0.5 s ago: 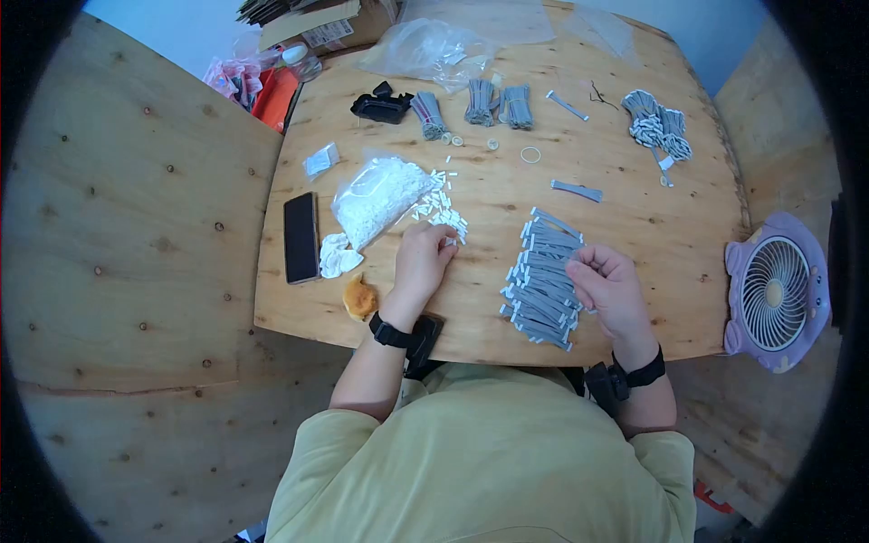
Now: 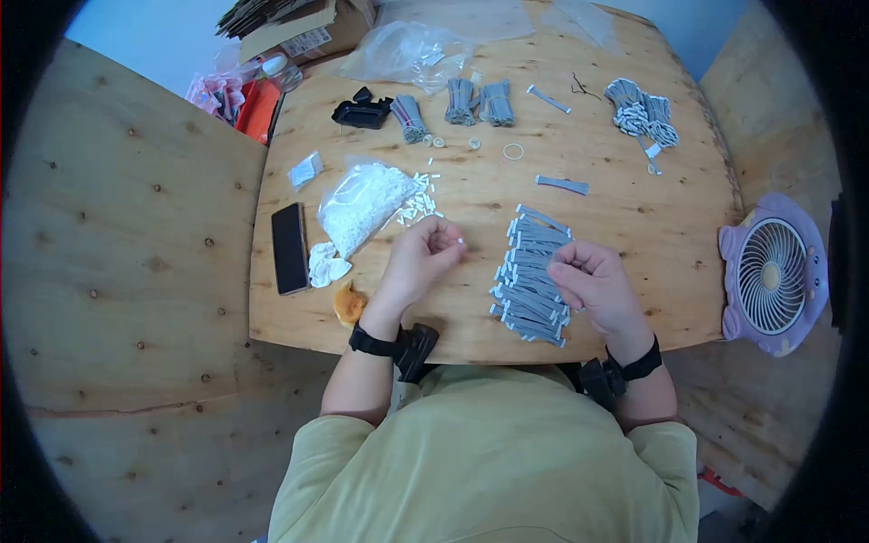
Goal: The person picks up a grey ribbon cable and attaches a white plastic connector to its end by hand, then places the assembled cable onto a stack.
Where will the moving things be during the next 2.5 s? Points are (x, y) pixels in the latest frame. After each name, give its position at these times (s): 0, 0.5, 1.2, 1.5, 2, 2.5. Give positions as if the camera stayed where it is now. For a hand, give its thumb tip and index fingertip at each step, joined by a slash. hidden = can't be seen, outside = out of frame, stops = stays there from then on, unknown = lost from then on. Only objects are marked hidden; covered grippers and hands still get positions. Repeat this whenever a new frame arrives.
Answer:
small white plastic connector: (460, 242) (544, 277) (551, 279) (547, 276) (537, 277) hidden
grey ribbon cable: (553, 263) (548, 286) stops
left hand: (464, 250)/(460, 242) (529, 274)/(537, 267) (535, 277)/(545, 268) (536, 280)/(547, 265) (533, 277)/(540, 264) (546, 276)/(549, 277)
right hand: (555, 268)/(555, 270) (561, 294)/(560, 292) (561, 292)/(560, 290) (565, 288)/(563, 288) (567, 285)/(565, 285) (566, 290)/(558, 290)

